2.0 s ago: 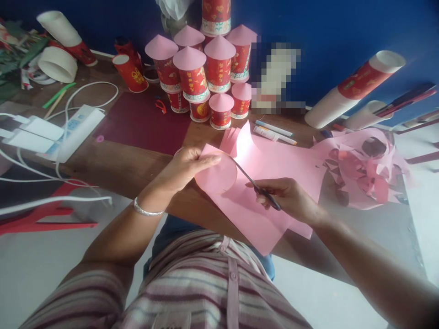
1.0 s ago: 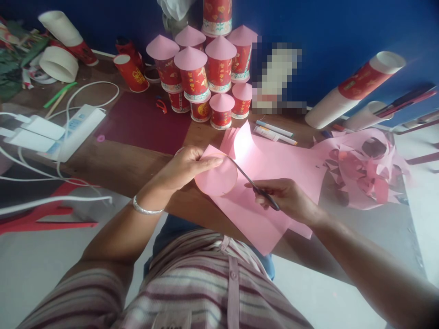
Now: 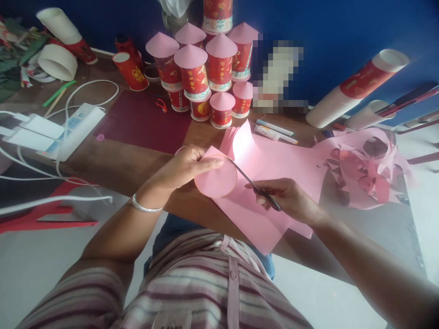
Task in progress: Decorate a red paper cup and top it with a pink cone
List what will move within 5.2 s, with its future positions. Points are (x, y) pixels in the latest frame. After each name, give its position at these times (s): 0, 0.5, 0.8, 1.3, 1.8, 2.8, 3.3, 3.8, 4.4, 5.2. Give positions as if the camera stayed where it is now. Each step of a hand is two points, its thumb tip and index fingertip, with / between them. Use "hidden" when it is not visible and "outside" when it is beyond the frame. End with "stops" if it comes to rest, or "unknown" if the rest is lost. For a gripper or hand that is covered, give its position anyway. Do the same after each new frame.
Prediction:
left hand: (224, 163)/(218, 171) (225, 164)/(221, 171) (225, 163)/(223, 170) (225, 164)/(227, 168) (227, 164)/(226, 167) (226, 168)/(223, 174) (225, 169)/(220, 175) unknown

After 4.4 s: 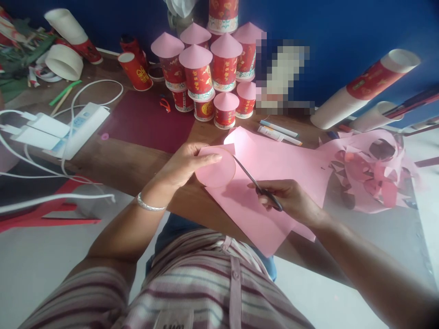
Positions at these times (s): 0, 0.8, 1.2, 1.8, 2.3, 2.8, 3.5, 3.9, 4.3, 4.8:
pink paper circle: (216, 166) (219, 169) (219, 169) (218, 170) stops
left hand: (226, 158)/(222, 159) (229, 160)/(221, 165) (229, 161)/(217, 166) (228, 163)/(210, 168) (229, 164)/(210, 169) (230, 163)/(210, 169) (230, 169)/(213, 173) (230, 166)/(221, 170) (230, 164)/(218, 171) (229, 165)/(223, 170)

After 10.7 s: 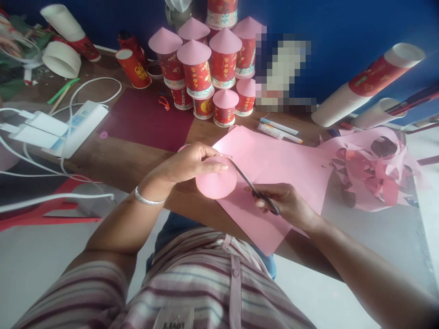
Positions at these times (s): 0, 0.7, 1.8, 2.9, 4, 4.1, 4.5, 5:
pink paper circle: (216, 177) (215, 176) (214, 176) (212, 178) (213, 168) (217, 163) (223, 150) (210, 139)
black-handled scissors: (255, 191) (256, 190) (254, 191) (254, 192) (261, 177) (262, 174) (265, 165) (261, 163)
left hand: (229, 169)/(225, 172) (228, 169)/(227, 167) (228, 169)/(222, 172) (226, 173)/(217, 175) (220, 158)/(215, 166) (218, 153)/(214, 162) (218, 150)/(215, 150) (212, 141)/(210, 134)
right hand: (252, 205)/(243, 189) (253, 205)/(243, 190) (251, 205)/(242, 188) (251, 206)/(241, 190) (255, 188)/(250, 178) (257, 184)/(253, 174) (261, 174)/(257, 163) (257, 174)/(255, 158)

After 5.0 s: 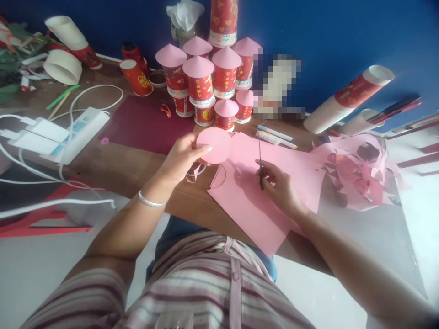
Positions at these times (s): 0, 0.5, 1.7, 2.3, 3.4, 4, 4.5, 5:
pink paper circle: (213, 145) (219, 142) (250, 154) (241, 155) stops
black-handled scissors: (261, 167) (267, 160) (270, 147) (262, 161) stops
left hand: (216, 147)/(213, 140) (222, 146)/(218, 135) (255, 145)/(246, 153) (251, 146)/(249, 150) (249, 148)/(246, 153) unknown
right hand: (257, 178)/(254, 163) (263, 170)/(262, 156) (259, 161)/(260, 152) (261, 170)/(252, 162) stops

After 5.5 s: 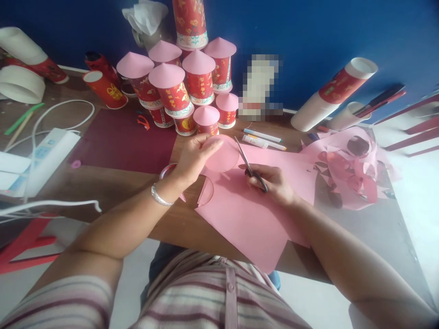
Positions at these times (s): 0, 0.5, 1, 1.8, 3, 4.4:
left hand: (225, 141)/(217, 150) (226, 141)/(209, 157) (227, 144)/(208, 158) (230, 147)/(214, 158) (227, 145)/(219, 150) (226, 144)/(219, 147)

